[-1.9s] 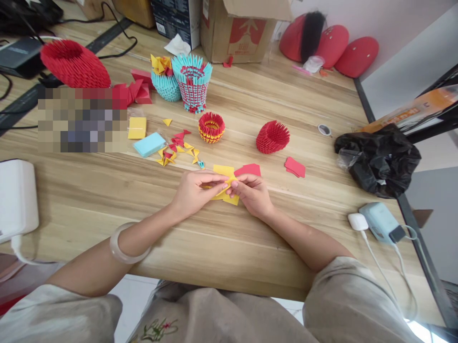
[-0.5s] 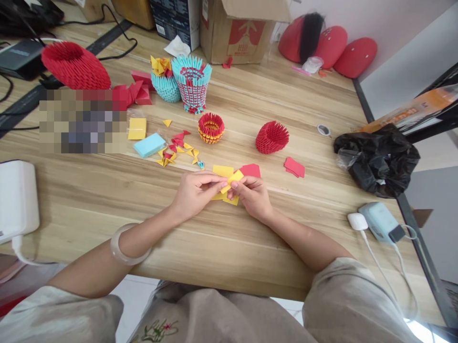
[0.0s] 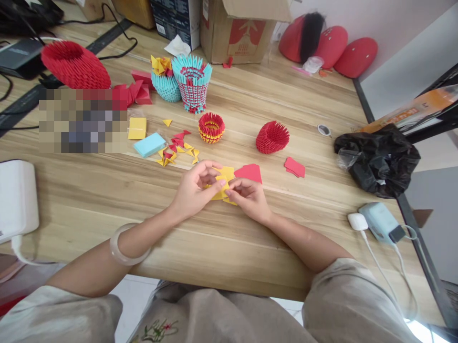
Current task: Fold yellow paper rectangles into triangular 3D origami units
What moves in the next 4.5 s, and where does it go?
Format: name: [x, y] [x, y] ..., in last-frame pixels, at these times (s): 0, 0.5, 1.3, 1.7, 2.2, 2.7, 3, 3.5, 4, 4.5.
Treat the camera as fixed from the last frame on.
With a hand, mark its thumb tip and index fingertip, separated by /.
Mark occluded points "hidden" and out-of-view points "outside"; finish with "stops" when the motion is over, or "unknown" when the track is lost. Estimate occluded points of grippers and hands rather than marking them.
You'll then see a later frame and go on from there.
yellow paper folded into a triangular unit: [224, 181] [226, 186] [228, 184] [228, 184] [228, 185] [229, 185] [231, 187] [231, 189] [225, 189] [221, 190]
left hand: [227, 183]/[223, 170] [221, 186]/[222, 189] [231, 192]/[228, 186] [226, 185]/[227, 188] [227, 187]/[227, 187] [228, 189]/[223, 194] [234, 193]/[228, 191] [234, 190]/[230, 181] [223, 188]/[225, 194] [225, 186]/[226, 192]
right hand: [225, 192]/[228, 194] [228, 189]/[231, 191] [233, 185]/[235, 182] [233, 187]/[235, 184] [232, 187]/[234, 187] [233, 186]/[233, 186] [235, 184]/[236, 186] [225, 199]/[230, 186] [232, 188]/[231, 189] [233, 196]/[223, 193]

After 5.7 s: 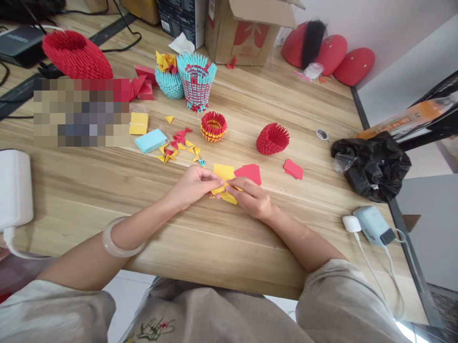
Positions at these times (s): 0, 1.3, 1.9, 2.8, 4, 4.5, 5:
yellow paper folded into a triangular unit: [221, 188] [225, 187] [226, 191] [227, 184] [229, 182] [230, 179] [226, 185]
left hand: [225, 183]/[224, 189] [226, 183]/[226, 188] [227, 190]/[226, 195] [228, 182]/[231, 180] [229, 185]/[233, 181] [231, 184]/[228, 171] [231, 187]/[226, 179]
right hand: [232, 194]/[222, 191] [228, 185]/[229, 188] [231, 182]/[228, 182] [231, 186]/[235, 185] [231, 186]/[235, 181] [234, 183]/[236, 182] [231, 184]/[233, 186]

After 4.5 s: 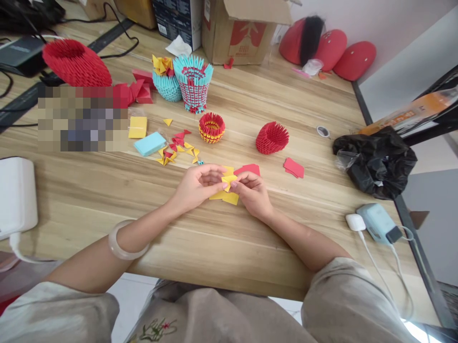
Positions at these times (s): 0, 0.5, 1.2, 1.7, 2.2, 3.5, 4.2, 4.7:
yellow paper folded into a triangular unit: [228, 180] [225, 186] [226, 186] [224, 188] [224, 187] [223, 187] [225, 185] [224, 189]
left hand: [230, 186]/[227, 172] [230, 188]/[225, 180] [227, 183]/[227, 179] [226, 185]/[225, 181] [228, 185]/[225, 181] [225, 184]/[227, 184] stops
right hand: [233, 184]/[235, 183] [230, 186]/[232, 187] [231, 186]/[231, 188] [229, 191]/[231, 192] [229, 188]/[229, 190] [225, 191]/[227, 193] [233, 181]/[229, 185] [227, 189]/[228, 190]

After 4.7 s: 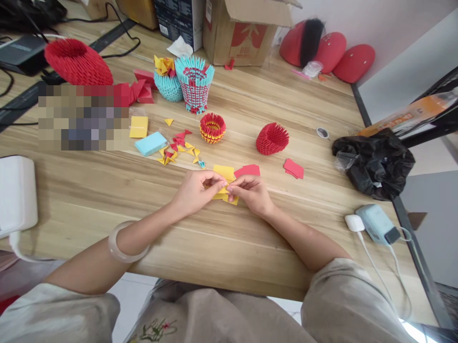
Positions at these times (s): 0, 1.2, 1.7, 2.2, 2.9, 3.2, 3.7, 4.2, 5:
yellow paper folded into a triangular unit: [225, 189] [226, 186] [228, 180] [228, 183] stops
right hand: [228, 189]/[229, 190] [228, 189]/[228, 188] [230, 186]/[234, 177] [232, 184]/[234, 187] [231, 188]/[230, 185] [231, 187]/[231, 188] [231, 189]/[234, 190] [234, 193]/[226, 194] [227, 186]/[228, 192]

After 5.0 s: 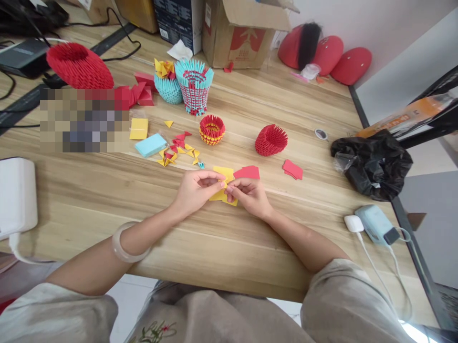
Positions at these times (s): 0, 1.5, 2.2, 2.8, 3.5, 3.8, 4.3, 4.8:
left hand: [227, 185]/[226, 180] [231, 188]/[228, 184] [229, 191]/[229, 188] [229, 193]/[231, 188] [229, 191]/[228, 188] [226, 190]/[228, 191] [230, 192]/[232, 190] [232, 194]/[233, 190]
right hand: [227, 187]/[227, 193] [231, 184]/[232, 185] stops

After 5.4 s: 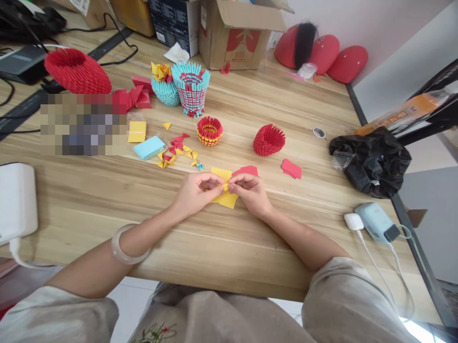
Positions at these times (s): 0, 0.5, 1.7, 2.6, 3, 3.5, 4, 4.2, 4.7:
yellow paper folded into a triangular unit: [225, 188] [227, 192] [227, 184] [203, 153] [195, 153] stops
left hand: [227, 188]/[225, 186] [228, 192]/[222, 184] [228, 187]/[222, 185] [201, 157]/[201, 155] [193, 152]/[195, 156] [191, 158]/[194, 152] [223, 182]/[218, 180] [222, 183]/[222, 182] [223, 187]/[225, 179]
right hand: [228, 187]/[229, 184] [229, 190]/[231, 185] [229, 189]/[227, 181] [218, 204]/[218, 185] [218, 201]/[216, 196] [239, 183]/[235, 185] [230, 185]/[230, 190] [227, 188]/[228, 188] [232, 183]/[232, 184]

